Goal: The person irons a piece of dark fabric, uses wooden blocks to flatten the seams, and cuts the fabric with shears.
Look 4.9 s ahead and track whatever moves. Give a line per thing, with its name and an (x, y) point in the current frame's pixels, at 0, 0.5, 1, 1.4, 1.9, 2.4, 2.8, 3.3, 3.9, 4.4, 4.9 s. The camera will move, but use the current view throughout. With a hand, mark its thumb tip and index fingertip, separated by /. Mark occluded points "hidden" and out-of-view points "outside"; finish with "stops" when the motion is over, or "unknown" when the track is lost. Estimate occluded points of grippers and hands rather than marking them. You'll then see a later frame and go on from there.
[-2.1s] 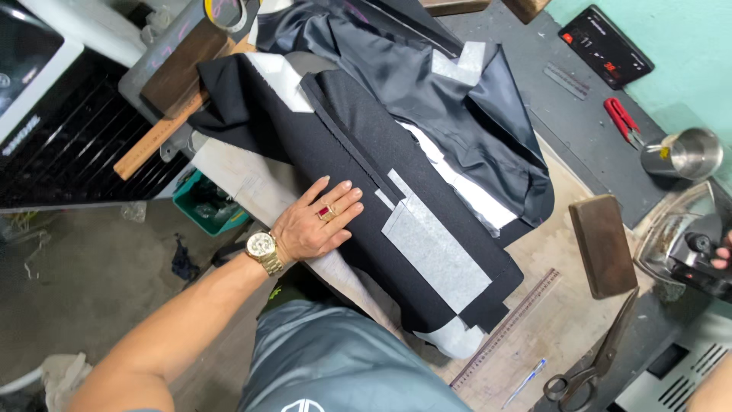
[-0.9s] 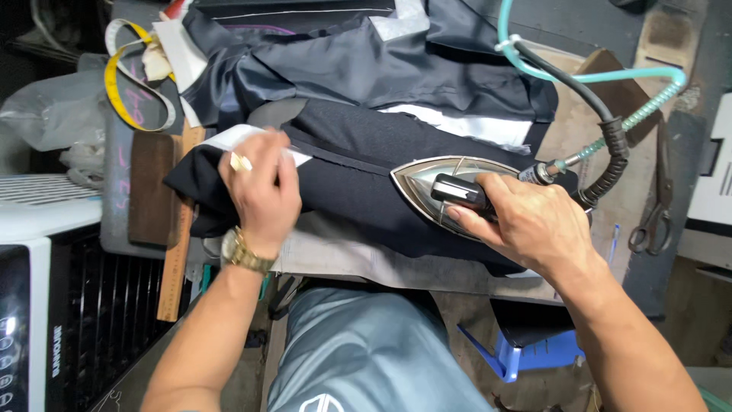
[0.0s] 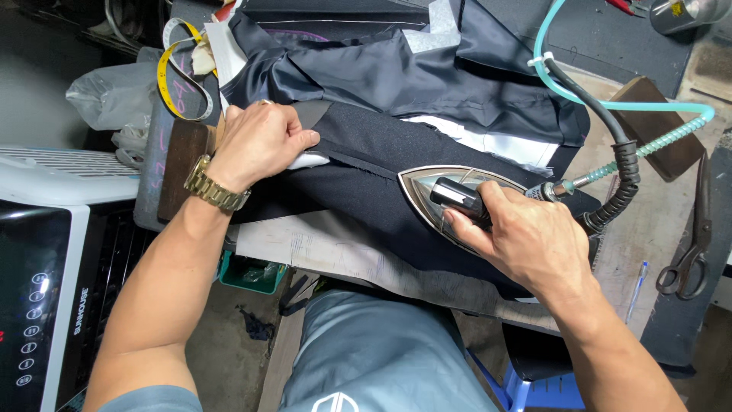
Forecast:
steam iron: (480, 209) (479, 210) (474, 207) (440, 194) (422, 186) (393, 177) (371, 166) (340, 153) (330, 156) (328, 165) (338, 180)
dark jacket fabric with satin lining: (387, 147) (386, 146) (386, 146) (386, 142) (386, 136) (385, 129) (376, 124) (392, 128) stops
dark wooden block with small holes: (183, 166) (183, 166) (183, 166) (183, 166) (183, 166) (183, 166) (183, 166) (183, 166) (184, 157) (160, 164) (472, 263)
left hand: (318, 139)/(292, 149) (320, 139)/(296, 151) (316, 137)/(289, 145) (316, 137)/(290, 143) (314, 137)/(287, 140) (316, 139)/(277, 133) (291, 116)/(258, 129) (249, 85)/(243, 99) (207, 177)/(173, 155) (176, 187)/(144, 166) (466, 280)/(498, 266)
right hand: (455, 218)/(483, 201) (454, 218)/(483, 202) (450, 213)/(478, 200) (416, 201)/(448, 186) (391, 194)/(426, 182) (359, 187)/(400, 178) (337, 179)/(380, 170) (306, 163)/(352, 158) (298, 157)/(350, 151) (295, 154)/(346, 158) (288, 155)/(328, 144)

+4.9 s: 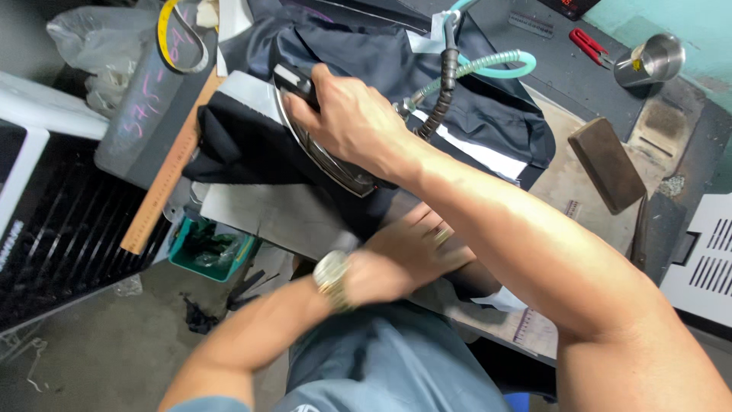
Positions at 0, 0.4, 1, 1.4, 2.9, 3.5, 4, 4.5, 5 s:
steam iron: (332, 132) (337, 137) (237, 68) outside (480, 191) (462, 197) (490, 249) (633, 307) (663, 158)
dark wooden block with small holes: (440, 246) (439, 207) (373, 171) (333, 126) (311, 109) stops
dark wooden block: (607, 165) (607, 165) (607, 165) hidden (640, 155) (376, 111) (447, 161) (440, 180) (449, 179)
left hand: (433, 261)/(465, 250) (454, 207)/(466, 197) (375, 159)/(393, 144) (311, 144)/(347, 115) (325, 139)/(316, 113) (357, 181)/(349, 91) (424, 195)/(451, 140) (426, 204)/(446, 164) (449, 183)/(448, 161)
right hand: (288, 98)/(326, 101) (288, 99)/(329, 103) (182, 7)/(231, 23) outside (626, 174)/(653, 166) (467, 190)/(504, 143) (497, 244)/(506, 232) (677, 284)/(675, 291) (706, 133)/(698, 140)

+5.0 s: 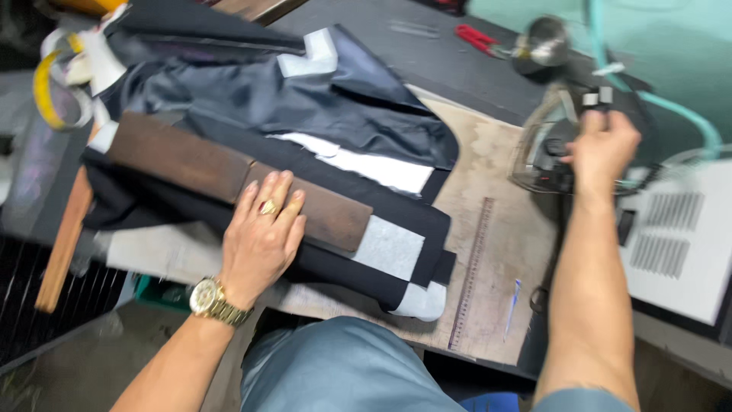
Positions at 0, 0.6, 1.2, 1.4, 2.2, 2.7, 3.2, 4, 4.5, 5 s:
steam iron: (568, 147) (552, 146) stops
dark wooden block with small holes: (181, 157) (181, 157) (197, 158) (196, 157) (190, 157) (179, 155) (177, 154) (173, 154) (177, 157) (121, 235)
dark wooden block: (309, 209) (311, 210) (314, 209) (318, 210) (318, 212) (319, 214) (320, 215) (411, 205) (493, 250) (493, 254)
large tailor's shears: (549, 252) (549, 252) (549, 252) (549, 252) (549, 252) (549, 252) (549, 252) (549, 252) (549, 252) (555, 273)
left hand: (305, 214)/(303, 192) (302, 216)/(303, 193) (215, 199)/(225, 161) (210, 195)/(223, 162) (204, 190)/(218, 161) (191, 188)/(208, 160) (193, 189)/(211, 159) (193, 195)/(208, 162) (184, 194)/(211, 153) (129, 273)/(118, 213)
right hand: (592, 119)/(588, 127) (460, 276)/(456, 259) (258, 228)/(279, 189) (252, 215)/(270, 186) (250, 211)/(267, 185) (252, 212)/(270, 186) (250, 211)/(270, 186) (356, 198)/(376, 187) (462, 242)/(479, 229) (558, 304)/(559, 298)

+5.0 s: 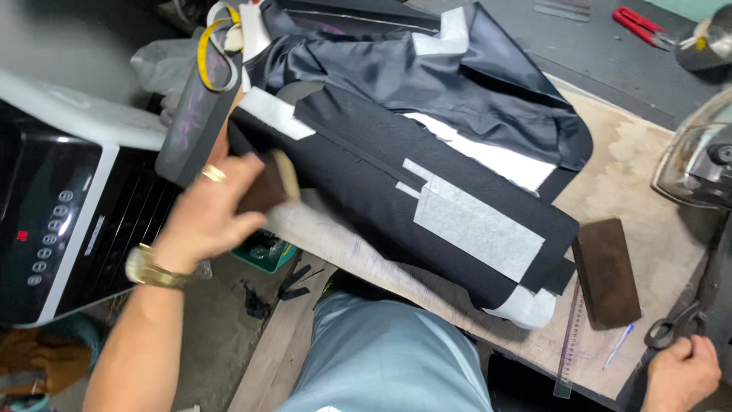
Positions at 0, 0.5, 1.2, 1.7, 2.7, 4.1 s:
steam iron: (700, 154) (700, 154) (700, 154) (700, 154) (700, 154) (400, 121)
dark wooden block with small holes: (261, 185) (304, 230) (320, 236) stops
large tailor's shears: (692, 307) (705, 299) (699, 307) (691, 310) stops
left hand: (263, 220)/(263, 165) (317, 250)/(328, 224) (267, 152)/(272, 147) (268, 123)/(254, 133) (325, 152)/(295, 118) (306, 171)/(275, 139)
right hand: (686, 343)/(688, 336) (678, 330)/(692, 319) (657, 334)/(678, 353) (563, 241)/(565, 280) (606, 217)/(627, 200) (395, 87)/(430, 94)

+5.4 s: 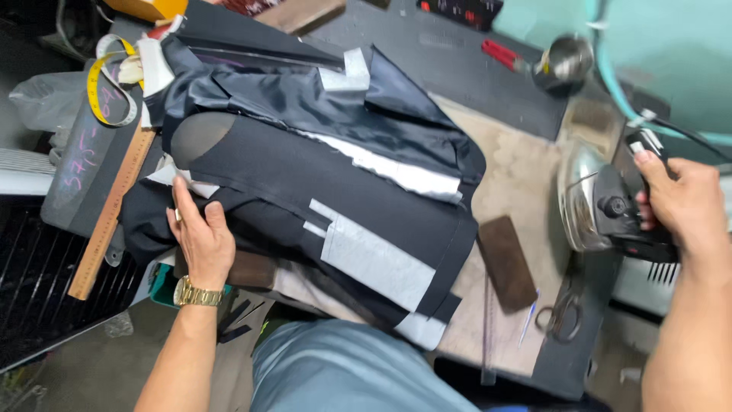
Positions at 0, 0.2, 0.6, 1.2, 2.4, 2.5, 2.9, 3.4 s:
steam iron: (618, 206) (616, 147) (598, 140) stops
dark wooden block with small holes: (242, 270) (242, 270) (242, 270) (242, 270) (223, 269) (200, 270) (107, 176) hidden
dark wooden block: (507, 264) (507, 264) (507, 264) (484, 198) (520, 231) (509, 221) (522, 224) (522, 224)
left hand: (213, 204)/(180, 180) (219, 220)/(186, 199) (222, 244)/(193, 222) (173, 231)/(158, 212) (205, 291)/(212, 248) (182, 294)/(181, 250) (111, 206)/(75, 175) (118, 115)/(122, 117)
right hand: (634, 151)/(643, 188) (654, 106)/(640, 131) (573, 174)/(601, 144) (472, 231)/(486, 220) (511, 258)/(527, 246) (503, 247)/(516, 235) (484, 238)/(473, 255) (492, 290)/(493, 299)

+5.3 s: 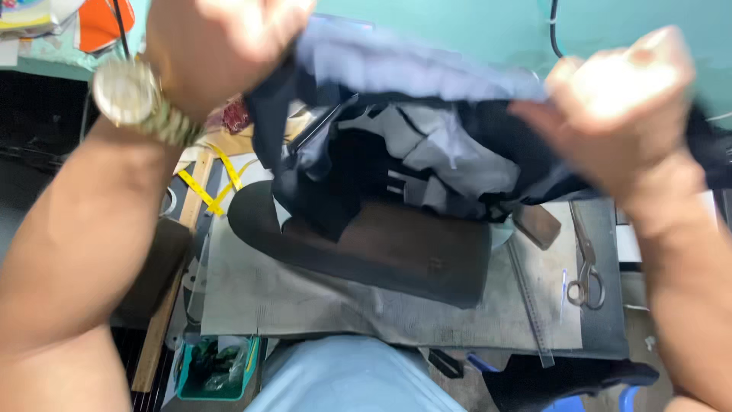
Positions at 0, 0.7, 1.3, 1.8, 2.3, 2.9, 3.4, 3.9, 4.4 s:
dark jacket fabric with satin lining: (417, 126) (413, 161) (394, 179) (401, 180) (406, 174) (407, 171) (398, 163) (388, 153) (384, 200)
right hand: (514, 94)/(580, 98) (447, 214)/(445, 216) (425, 244)/(439, 226) (455, 220)/(467, 209) (441, 224)/(451, 211) (414, 225)/(423, 209) unknown

